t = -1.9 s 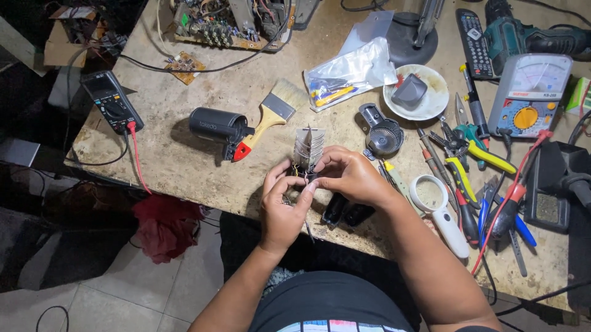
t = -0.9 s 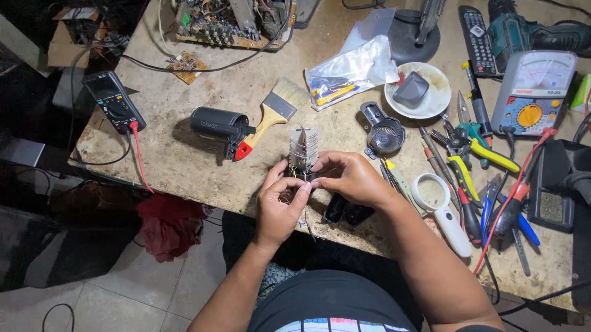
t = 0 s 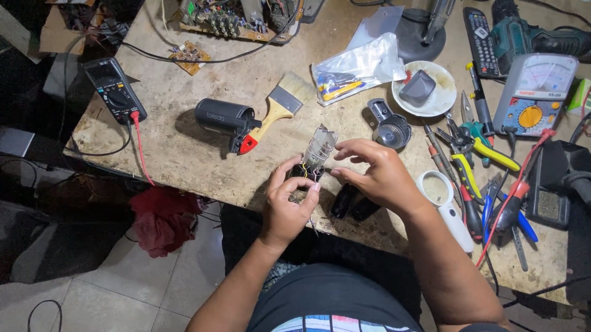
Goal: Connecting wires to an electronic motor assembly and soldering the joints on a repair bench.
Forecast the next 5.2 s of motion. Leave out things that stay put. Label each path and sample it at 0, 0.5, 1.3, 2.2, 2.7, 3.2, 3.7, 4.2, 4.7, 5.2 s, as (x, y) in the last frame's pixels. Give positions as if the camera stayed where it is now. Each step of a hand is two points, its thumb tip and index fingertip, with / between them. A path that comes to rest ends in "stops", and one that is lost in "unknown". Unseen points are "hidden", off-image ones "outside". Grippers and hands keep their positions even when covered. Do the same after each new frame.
hair dryer motor and heating coil assembly: (315, 157) (320, 158) (322, 163) (322, 165) (319, 163) (321, 164) (324, 165) (324, 168) (318, 172) (314, 172)
soldering iron with grey and black handle: (579, 184) (579, 184) (579, 184) (579, 184) (579, 184) outside outside (473, 208) (354, 160) (352, 147)
left hand: (317, 186)/(313, 186) (321, 187)/(317, 189) (324, 187)/(318, 193) (328, 190)/(325, 191) (331, 194)/(321, 190) (326, 192)/(319, 193) (325, 191)/(320, 191) (324, 198)/(319, 198) (310, 192)/(306, 196) (314, 193)/(309, 197)
right hand: (334, 172)/(337, 160) (356, 187)/(358, 178) (475, 217)/(481, 208) (544, 224)/(548, 213) (566, 220)/(574, 213) outside outside (461, 228)/(472, 212) (320, 203)/(344, 172) (320, 198)/(340, 161)

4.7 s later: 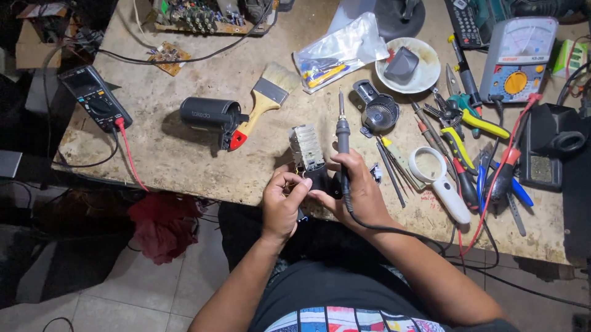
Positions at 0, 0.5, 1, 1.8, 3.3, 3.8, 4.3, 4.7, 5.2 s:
hair dryer motor and heating coil assembly: (310, 160) (306, 161) (296, 163) stops
soldering iron with grey and black handle: (344, 143) (340, 131) (321, 124) (362, 155) (284, 207) (398, 171) (336, 190) (314, 213) (341, 184)
left hand: (304, 180)/(300, 185) (308, 180)/(303, 185) (305, 188)/(296, 192) (261, 201)/(271, 201) (281, 220)/(284, 224) unknown
right hand: (314, 190)/(335, 156) (314, 185)/(330, 145) (315, 181)/(314, 139) (333, 201)/(352, 175) (277, 254)/(278, 237) (383, 199)/(384, 196) (336, 219)/(335, 217) (317, 239)/(318, 239) (335, 208)/(340, 210)

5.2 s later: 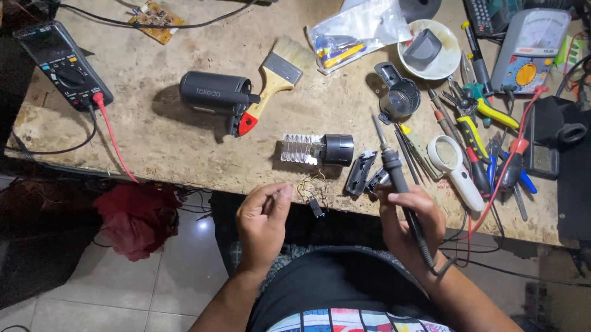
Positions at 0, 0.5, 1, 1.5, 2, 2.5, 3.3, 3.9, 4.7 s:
hair dryer motor and heating coil assembly: (318, 149) (319, 151) (325, 152) (330, 150) (337, 149) stops
soldering iron with grey and black handle: (395, 172) (354, 119) (416, 121) (371, 116) (415, 130) (396, 208) (374, 203) stops
left hand: (290, 193)/(292, 186) (287, 173)/(288, 174) (285, 167)/(290, 167) (292, 164)/(297, 168) (310, 178)/(309, 181) (319, 175)/(317, 178) stops
right hand: (380, 198)/(391, 200) (344, 169)/(351, 141) (374, 167)/(401, 144) (356, 170)/(367, 136) (400, 166)/(407, 147) (400, 223)/(401, 209) (370, 214)/(375, 201) stops

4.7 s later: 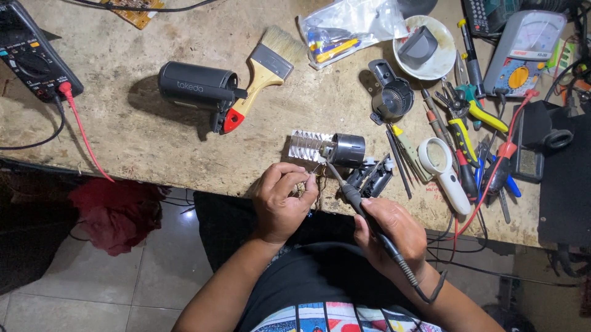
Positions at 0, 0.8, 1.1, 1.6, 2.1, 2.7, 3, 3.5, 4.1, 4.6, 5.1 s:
left hand: (310, 174)/(307, 181) (311, 173)/(309, 180) (311, 173)/(308, 180) (270, 164)/(271, 171) (324, 178)/(317, 176) (318, 171)/(320, 172) (315, 172)/(319, 174) stops
right hand: (357, 220)/(364, 206) (356, 220)/(363, 207) (356, 220)/(363, 207) (365, 232)/(373, 219) (359, 222)/(367, 209) (354, 221)/(362, 207) (354, 221)/(361, 208) (355, 220)/(362, 208) (356, 221)/(363, 207) (361, 223)/(369, 209) (357, 220)/(364, 206)

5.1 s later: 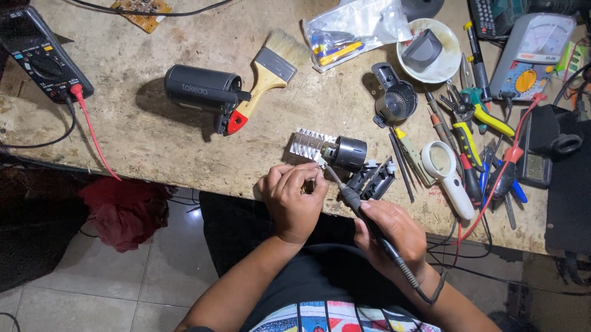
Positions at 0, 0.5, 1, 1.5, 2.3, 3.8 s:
soldering iron with grey and black handle: (362, 211) (364, 205) (363, 205) (378, 207) outside outside
left hand: (317, 175)/(318, 177) (316, 175)/(318, 177) (315, 176)/(316, 178) (313, 178)/(315, 179) (316, 186)/(312, 186) (340, 201)/(335, 204)
right hand: (357, 222)/(364, 209) (361, 220)/(368, 205) (361, 218)/(368, 204) (377, 226)/(384, 211) outside (340, 176)/(341, 135)

